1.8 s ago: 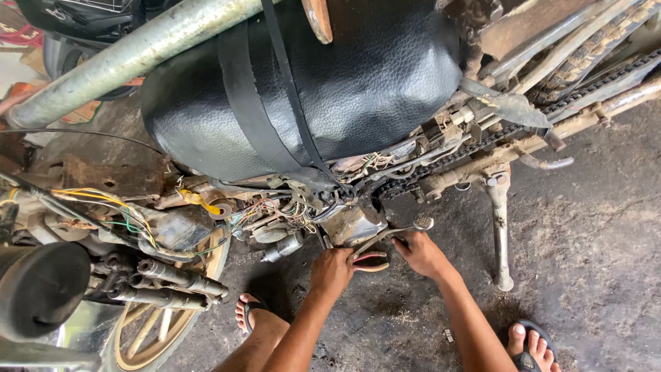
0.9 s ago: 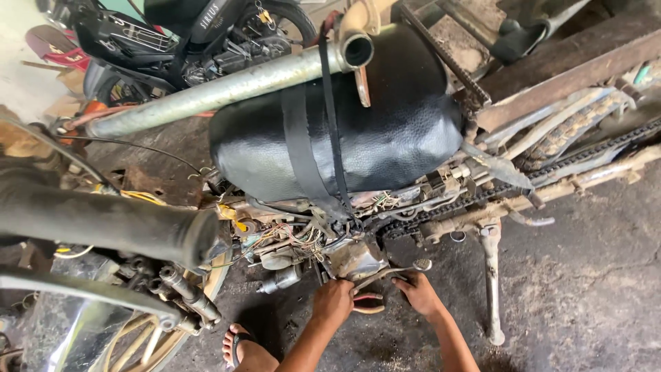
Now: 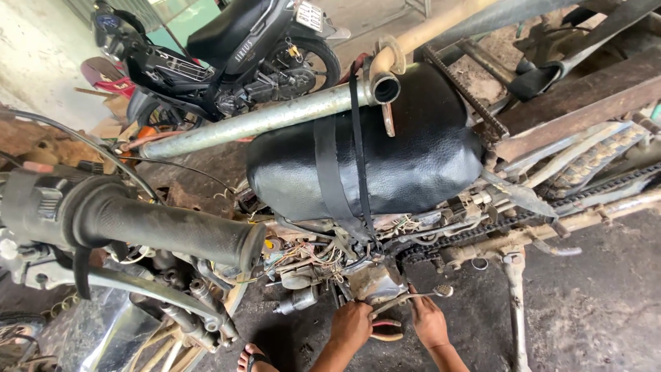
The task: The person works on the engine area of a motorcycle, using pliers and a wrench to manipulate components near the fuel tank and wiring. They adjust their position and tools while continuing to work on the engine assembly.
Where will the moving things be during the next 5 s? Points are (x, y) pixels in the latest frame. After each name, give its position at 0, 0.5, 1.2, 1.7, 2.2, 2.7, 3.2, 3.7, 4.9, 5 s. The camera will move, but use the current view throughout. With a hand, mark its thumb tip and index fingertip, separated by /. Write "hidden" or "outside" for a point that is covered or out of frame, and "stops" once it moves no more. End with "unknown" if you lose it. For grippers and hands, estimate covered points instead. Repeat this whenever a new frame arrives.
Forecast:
red and yellow handled pliers: (384, 330) (381, 327) (383, 329) (383, 328) (382, 327) (383, 328) (380, 324) (379, 322) (377, 317) (376, 316)
dark metal wrench: (412, 290) (416, 300) (410, 296) (424, 290) (421, 300) (419, 303) (416, 299) (405, 285) (415, 305) (413, 304)
left hand: (371, 316)/(369, 316) (369, 313)/(366, 317) (371, 315)/(368, 317) (369, 316)/(367, 317) (368, 316)/(367, 316) (371, 318)/(368, 318) (365, 316)/(365, 316) (366, 309)/(364, 313) (363, 308)/(361, 305) (363, 307)/(361, 307)
right hand: (412, 303)/(411, 283) (410, 302)/(409, 305) (408, 301)/(413, 293) (417, 298)/(422, 276) (418, 301)/(414, 303) (418, 300)/(415, 303) (412, 304)/(407, 304) (403, 293)/(401, 287) (405, 305)/(402, 304) (405, 303)/(402, 302)

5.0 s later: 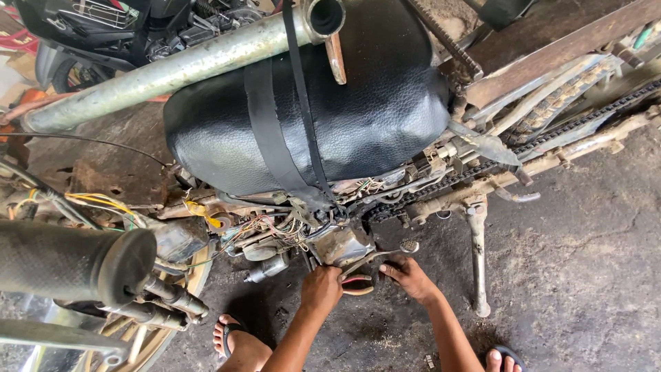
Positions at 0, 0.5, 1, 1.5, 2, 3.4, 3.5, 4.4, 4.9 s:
dark metal wrench: (390, 267) (382, 246) (392, 259) (386, 257) (393, 245) (387, 239) (390, 241) (390, 247) (386, 257)
right hand: (382, 267)/(379, 266) (376, 249)/(374, 243) (387, 268)/(387, 264) (384, 261)/(382, 259) (388, 259)/(389, 231) (382, 251)/(381, 241) (387, 252)/(383, 233) (383, 257)/(382, 244) (379, 260)/(377, 254)

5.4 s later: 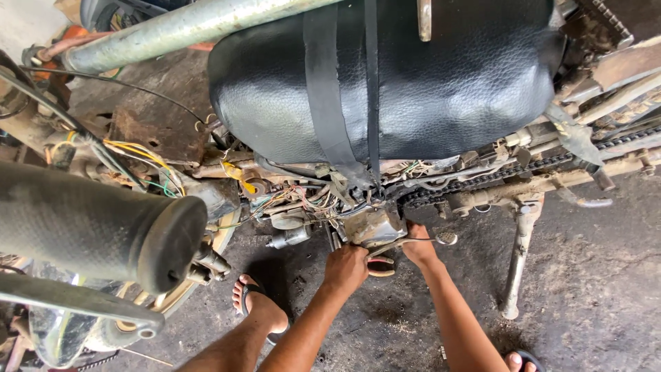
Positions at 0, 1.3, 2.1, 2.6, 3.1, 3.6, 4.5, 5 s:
dark metal wrench: (408, 225) (407, 224) (414, 243) (416, 230) (412, 239) (417, 247) stops
right hand: (404, 228)/(397, 226) (403, 232)/(400, 222) (412, 251)/(408, 249) (409, 240)/(411, 220) (408, 248)/(406, 239) (415, 244)/(410, 244) (410, 243)/(407, 242) (410, 255)/(408, 244)

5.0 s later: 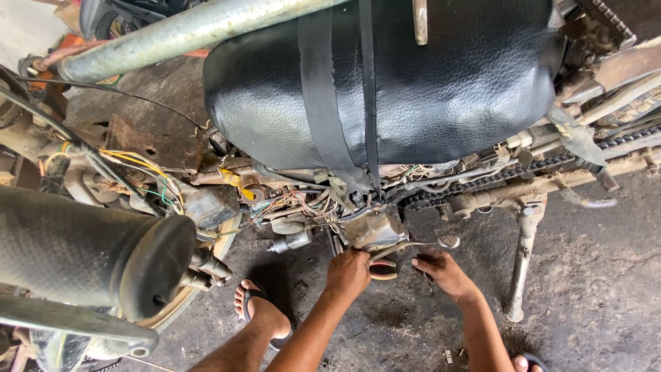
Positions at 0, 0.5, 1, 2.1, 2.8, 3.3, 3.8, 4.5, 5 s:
dark metal wrench: (420, 258) (410, 231) (420, 246) (421, 252) (413, 235) (417, 246) (419, 251) (420, 243) (420, 254)
right hand: (414, 261)/(412, 250) (400, 238)/(400, 230) (415, 258)/(413, 250) (417, 257)/(412, 233) (409, 246)/(407, 240) (413, 252)/(410, 243) (415, 258)/(413, 251) (422, 256)/(420, 231) (413, 251)/(408, 251)

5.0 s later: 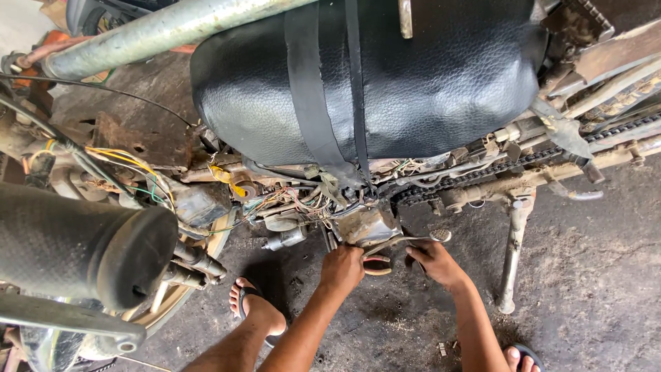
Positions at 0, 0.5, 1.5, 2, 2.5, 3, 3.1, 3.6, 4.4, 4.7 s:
dark metal wrench: (414, 250) (411, 227) (412, 223) (413, 243) (405, 223) (412, 241) (412, 241) (412, 224) (418, 248) (418, 249)
right hand: (407, 247)/(402, 247) (407, 240)/(408, 220) (403, 237)/(405, 217) (407, 252)/(407, 252) (398, 232)/(397, 223) (406, 248)/(402, 237) (407, 246)/(401, 233) (407, 225)/(402, 216) (413, 247)/(406, 235) (415, 245)/(416, 251)

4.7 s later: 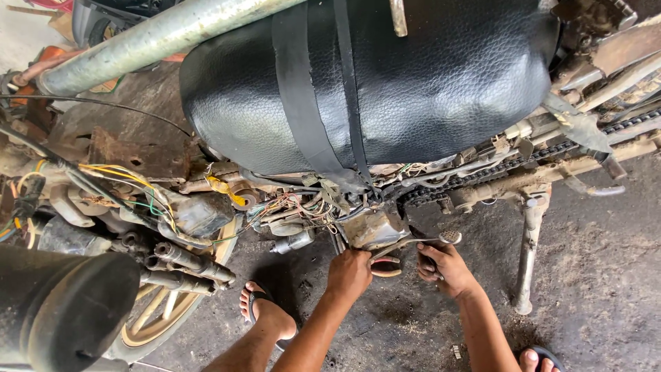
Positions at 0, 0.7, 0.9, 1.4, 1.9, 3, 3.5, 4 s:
dark metal wrench: (426, 250) (416, 229) (422, 233) (419, 246) (408, 224) (421, 245) (421, 246) (412, 238)
right hand: (422, 247)/(423, 252) (413, 234)/(418, 226) (420, 248)/(420, 230) (414, 250)/(412, 250) (401, 234)/(398, 220) (415, 245)/(409, 241) (418, 246)/(419, 254) (409, 244)/(405, 230)

